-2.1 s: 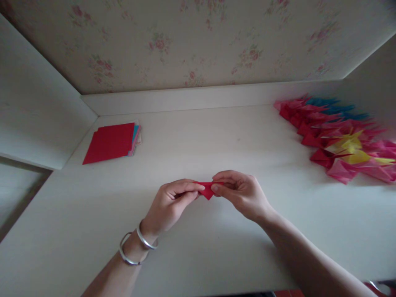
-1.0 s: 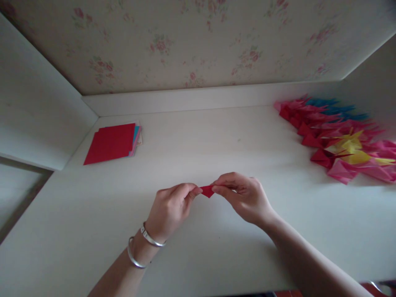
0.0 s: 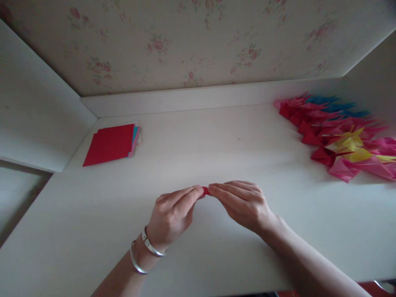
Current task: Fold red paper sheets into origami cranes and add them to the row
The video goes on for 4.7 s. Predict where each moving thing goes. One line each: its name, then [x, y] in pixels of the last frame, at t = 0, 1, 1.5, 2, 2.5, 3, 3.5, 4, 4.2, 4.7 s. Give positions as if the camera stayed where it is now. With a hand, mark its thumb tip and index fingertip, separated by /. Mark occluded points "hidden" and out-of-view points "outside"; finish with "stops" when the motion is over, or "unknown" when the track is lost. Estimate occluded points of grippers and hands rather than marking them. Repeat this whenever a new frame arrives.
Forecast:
red origami crane: [205, 191] [203, 186] [208, 194] [211, 197] [206, 186] [207, 183] [207, 183] [205, 188] [205, 181] [205, 172]
left hand: [193, 195]/[205, 191] [200, 189]/[206, 181] [204, 192]/[210, 189] [208, 195]/[213, 193] [203, 190]/[207, 196] [202, 186]/[206, 181] [199, 186]/[204, 182] [197, 184]/[201, 184] [188, 176]/[190, 176] [184, 174]/[186, 173]
right hand: [217, 194]/[207, 193] [211, 194]/[205, 174] [210, 187]/[204, 192] [208, 186]/[205, 198] [207, 185]/[205, 189] [212, 182]/[204, 182] [215, 184]/[209, 178] [214, 184]/[207, 185] [219, 177]/[214, 179] [227, 169]/[222, 169]

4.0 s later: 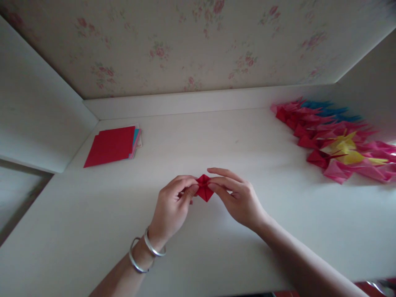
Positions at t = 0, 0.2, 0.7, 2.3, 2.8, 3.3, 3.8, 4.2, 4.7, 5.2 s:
red origami crane: [204, 187] [204, 181] [204, 175] [266, 108] [262, 109] stops
red paper sheet: [112, 146] [112, 146] [112, 146] [112, 146] [112, 146] [112, 146] [112, 146] [111, 142] [112, 142] [156, 156]
left hand: [196, 185]/[200, 185] [188, 177]/[190, 177] [184, 175]/[186, 174] unknown
right hand: [213, 184]/[206, 185] [218, 177]/[213, 179] [226, 169]/[221, 170] [275, 104]/[277, 101] [272, 104]/[273, 101] [275, 100]/[275, 98] [243, 164]/[238, 170] [237, 187]/[229, 188] [236, 187]/[228, 189] [225, 172]/[220, 168]

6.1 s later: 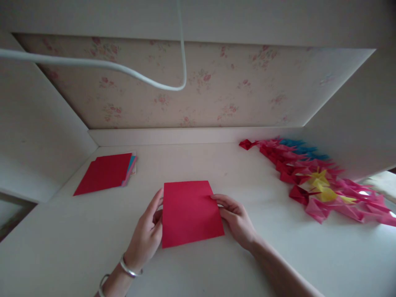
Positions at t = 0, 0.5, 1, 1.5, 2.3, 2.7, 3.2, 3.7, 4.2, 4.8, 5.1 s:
red paper sheet: [191, 212] [193, 217] [195, 221] [192, 205] [193, 219] [191, 231] [190, 232] [190, 235] [190, 237] [190, 241] [190, 242]
left hand: [166, 213]/[164, 191] [175, 223]/[180, 213] [177, 226]/[181, 215] [174, 218]/[178, 224] [178, 215]/[177, 200] [186, 224]/[189, 209] [183, 221]/[186, 206] [184, 223]/[189, 209] [184, 223]/[191, 210] [186, 225]/[192, 211] [185, 227]/[191, 210]
right hand: [216, 211]/[211, 198] [211, 217]/[207, 205] [209, 224]/[203, 212] [211, 218]/[210, 224] [205, 202]/[211, 183] [202, 208]/[203, 193] [202, 205]/[202, 201] [200, 207]/[199, 203] stops

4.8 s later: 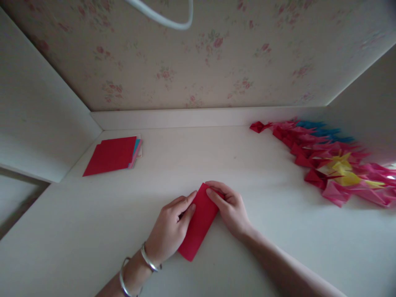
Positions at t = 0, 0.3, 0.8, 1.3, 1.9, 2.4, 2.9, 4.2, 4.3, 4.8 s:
red paper sheet: [200, 219] [200, 221] [200, 220] [200, 224] [200, 225] [199, 228] [200, 229] [200, 208] [200, 207] [199, 204]
left hand: [195, 205]/[201, 192] [194, 206]/[199, 191] [193, 206]/[201, 191] [198, 208]/[202, 193] [198, 208]/[203, 194] [198, 208]/[203, 194] [198, 208]/[203, 192] [191, 202]/[194, 185] stops
right hand: [207, 189]/[204, 186] [208, 189]/[205, 184] [207, 192]/[204, 185] [205, 192]/[205, 183] [207, 192]/[204, 190] [205, 194]/[203, 188] [205, 193]/[204, 192] [214, 184]/[212, 182] [214, 184]/[213, 180] [214, 183]/[206, 181]

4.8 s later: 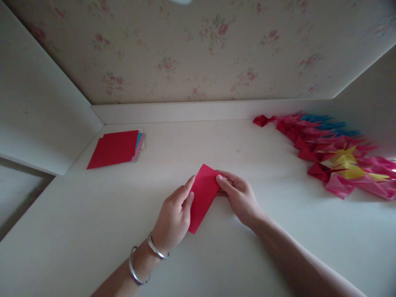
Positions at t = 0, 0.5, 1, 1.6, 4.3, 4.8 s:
red paper sheet: [203, 196] [202, 195] [200, 192] [200, 190] [194, 185] [195, 185]
left hand: [193, 193]/[196, 176] [191, 192]/[195, 174] [190, 191]/[191, 173] [188, 190]/[188, 171] [184, 185]/[181, 168] [185, 186]/[182, 168]
right hand: [218, 175]/[210, 174] [218, 176]/[206, 179] [208, 188]/[198, 196] [202, 202]/[201, 214] unknown

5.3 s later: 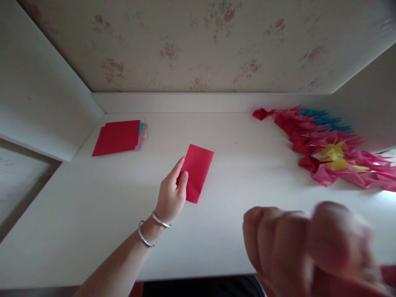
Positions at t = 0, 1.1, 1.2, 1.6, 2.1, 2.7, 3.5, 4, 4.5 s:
red paper sheet: [196, 172] [202, 179] [204, 180] [208, 186] [204, 170] [207, 170] [208, 171] stops
left hand: [187, 172]/[184, 158] [188, 177]/[192, 171] [189, 177]/[192, 171] [194, 184]/[199, 176] [197, 182]/[199, 188] [198, 178]/[202, 177] [201, 183]/[199, 190] [201, 181]/[202, 186] [201, 181]/[198, 183]
right hand: [280, 229]/[251, 235] [221, 174]/[212, 168] [219, 181]/[213, 172] [215, 185]/[210, 177] [217, 181]/[211, 185] [218, 173]/[214, 174] [221, 169]/[214, 172] [221, 170]/[215, 173] [220, 170]/[217, 164]

